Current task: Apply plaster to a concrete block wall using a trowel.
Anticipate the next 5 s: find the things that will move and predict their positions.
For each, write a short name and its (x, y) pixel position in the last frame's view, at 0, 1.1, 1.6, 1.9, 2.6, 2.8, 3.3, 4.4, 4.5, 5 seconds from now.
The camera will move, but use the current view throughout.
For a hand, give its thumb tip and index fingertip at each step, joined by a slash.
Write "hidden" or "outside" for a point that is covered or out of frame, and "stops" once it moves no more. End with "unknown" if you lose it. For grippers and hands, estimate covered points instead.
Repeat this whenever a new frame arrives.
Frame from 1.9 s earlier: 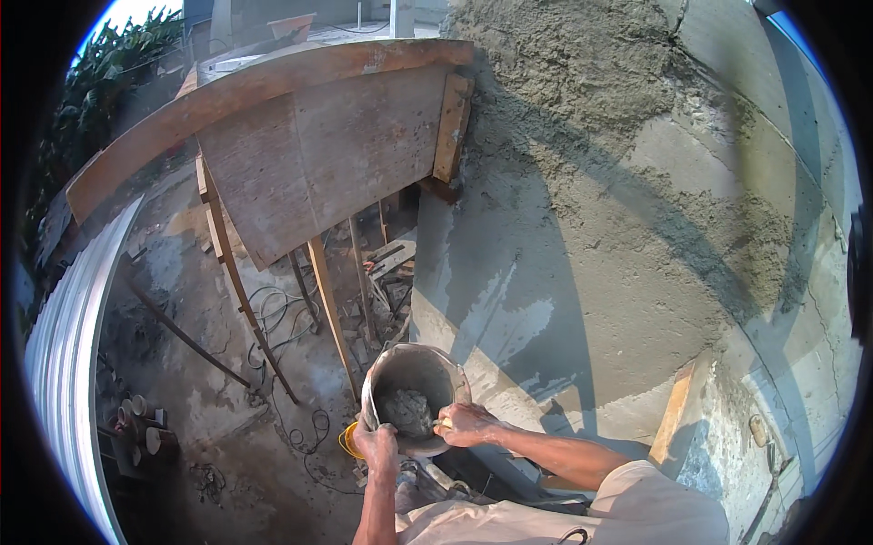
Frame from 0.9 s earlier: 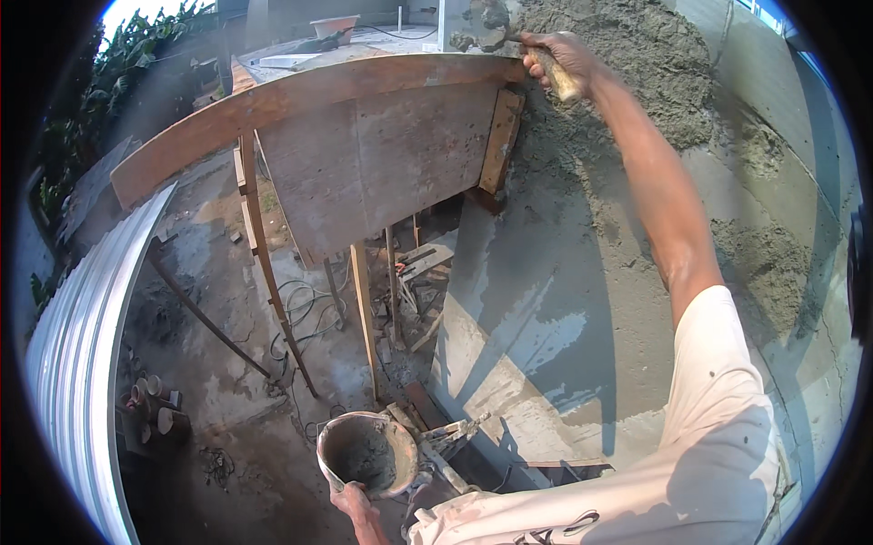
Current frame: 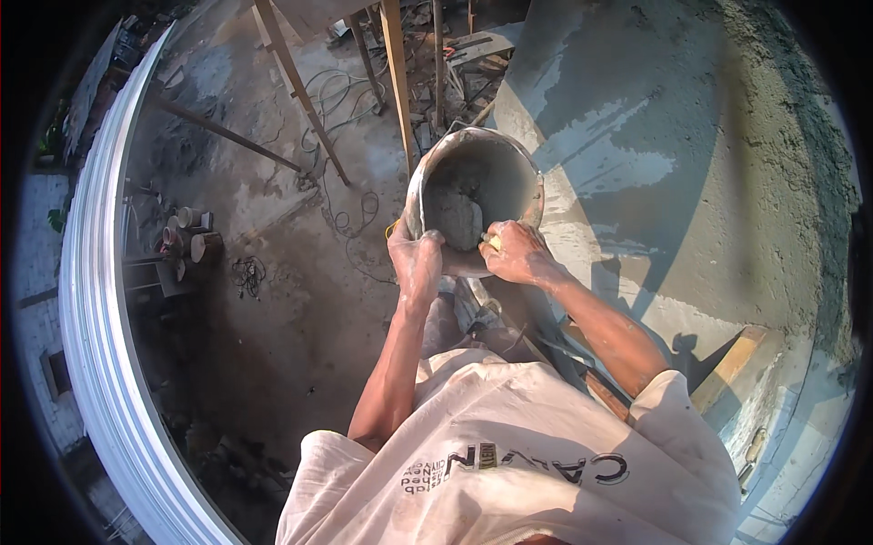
white mortar bucket: (473, 200) (364, 296) (462, 212) (493, 203) (467, 195) (426, 225) (375, 270) (494, 144) (480, 151) (396, 245)
wooden-handled trowel: (467, 228) hidden (489, 201) (521, 199) (634, 40) hidden hidden (493, 169) (505, 151) hidden
left hand: (435, 236)/(430, 203) (353, 330)/(336, 311) (433, 234)/(427, 204) (471, 228)/(462, 181) (441, 233)/(431, 206) (403, 258)/(394, 233) (355, 301)/(326, 284) (454, 181)/(449, 146) (446, 188)/(439, 158) (375, 280)/(360, 260)

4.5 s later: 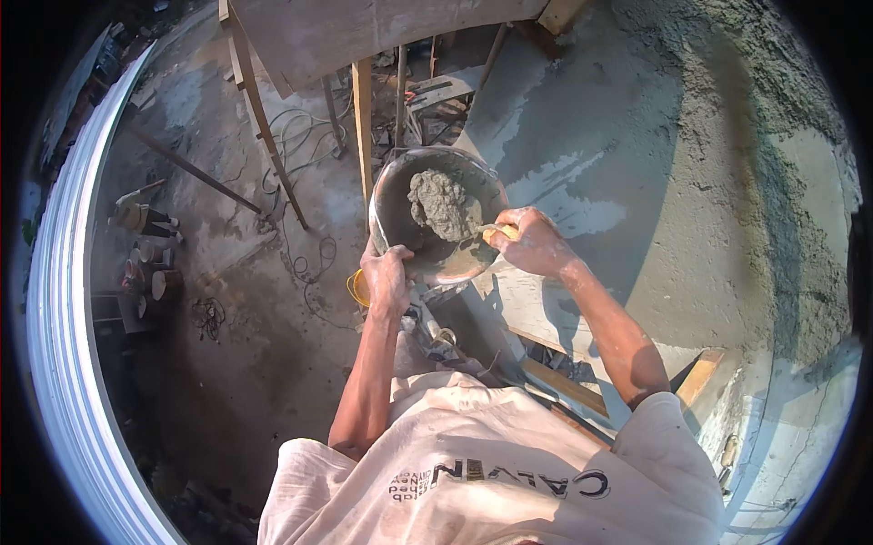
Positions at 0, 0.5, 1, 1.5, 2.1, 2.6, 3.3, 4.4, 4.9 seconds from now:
white mortar bucket: (438, 215) (359, 303) (337, 326) (355, 298) (345, 317) (348, 318) (358, 307) (362, 309) (394, 282)
wooden-handled trowel: (461, 217) hidden hidden hidden hidden hidden hidden hidden (461, 244)
left hand: (407, 252)/(400, 222) (340, 337)/(324, 318) (320, 353)/(300, 336) (343, 332)/(334, 314) (331, 343)/(305, 324) (330, 349)/(307, 331) (339, 341)/(332, 324) (344, 336)/(317, 314) (366, 309)/(362, 289)

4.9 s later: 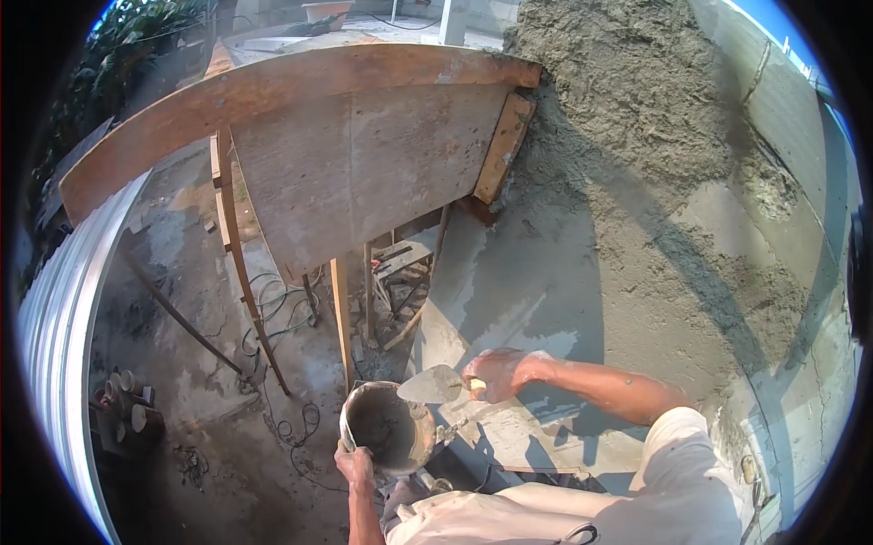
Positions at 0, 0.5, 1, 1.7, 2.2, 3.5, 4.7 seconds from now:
white mortar bucket: (387, 426) (441, 367) (459, 373) (438, 370) (403, 410) (416, 367) (374, 404)
wooden-handled trowel: (443, 386) (453, 350) (446, 369) (436, 395) (499, 318) (445, 354) (494, 202)
left hand: (364, 451)/(359, 435) (408, 381)/(408, 354) (427, 390)/(423, 355) (412, 402)/(405, 378) (382, 444)/(371, 422) (389, 390)/(380, 364) (358, 435)/(346, 414)
right hand: (479, 398)/(475, 385) (465, 383)/(468, 372) (482, 388)/(479, 381) (459, 409)/(465, 418) (514, 340)/(527, 325) (470, 379)/(469, 369) (527, 234)/(540, 226)

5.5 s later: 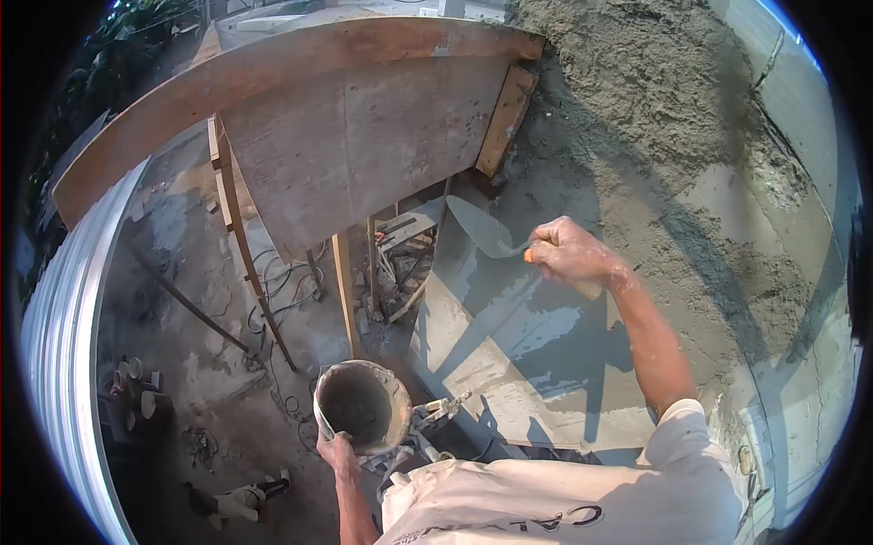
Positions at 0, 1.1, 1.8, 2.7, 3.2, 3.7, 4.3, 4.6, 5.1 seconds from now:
white mortar bucket: (362, 406) (439, 341) (465, 323) (478, 336) (428, 343) (392, 353) (396, 371) (378, 392) (387, 402)
wooden-handled trowel: (501, 241) (437, 357) (480, 322) (465, 363) (509, 302) hidden (490, 306) (514, 323) (457, 363)
left hand: (346, 434)/(336, 414) (404, 351)/(409, 324) (423, 345)/(421, 309) (431, 365)/(431, 331) (403, 374)/(396, 357) (368, 383)/(355, 368) (376, 400)/(370, 385) (360, 421)/(352, 406) (366, 429)/(358, 413)
right hand: (529, 248)/(534, 257) (462, 364)/(462, 355) (478, 365)/(482, 360) (466, 362)/(463, 378) (524, 318)/(499, 319) unknown

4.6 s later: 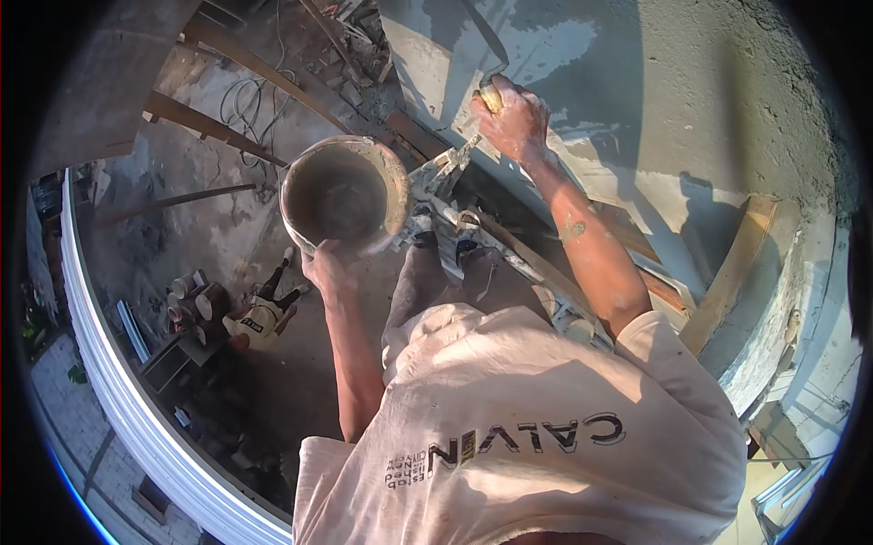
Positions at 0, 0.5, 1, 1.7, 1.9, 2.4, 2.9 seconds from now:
white mortar bucket: (344, 196) (356, 205) (386, 176) (369, 133) (362, 159) (354, 210) (356, 299)
wooden-handled trowel: (492, 57) (422, 128) (398, 177) (402, 103) hidden hidden (562, 203)
left hand: (334, 241)/(322, 226) (342, 249)/(329, 233) (364, 219)/(344, 192) (353, 192)/(330, 165) (348, 206)/(327, 184) (352, 254)/(329, 232) (366, 329)/(354, 325)
right hand: (477, 100)/(490, 87) (452, 164)/(458, 146) (429, 184)/(427, 177) (426, 112)/(460, 112) unknown

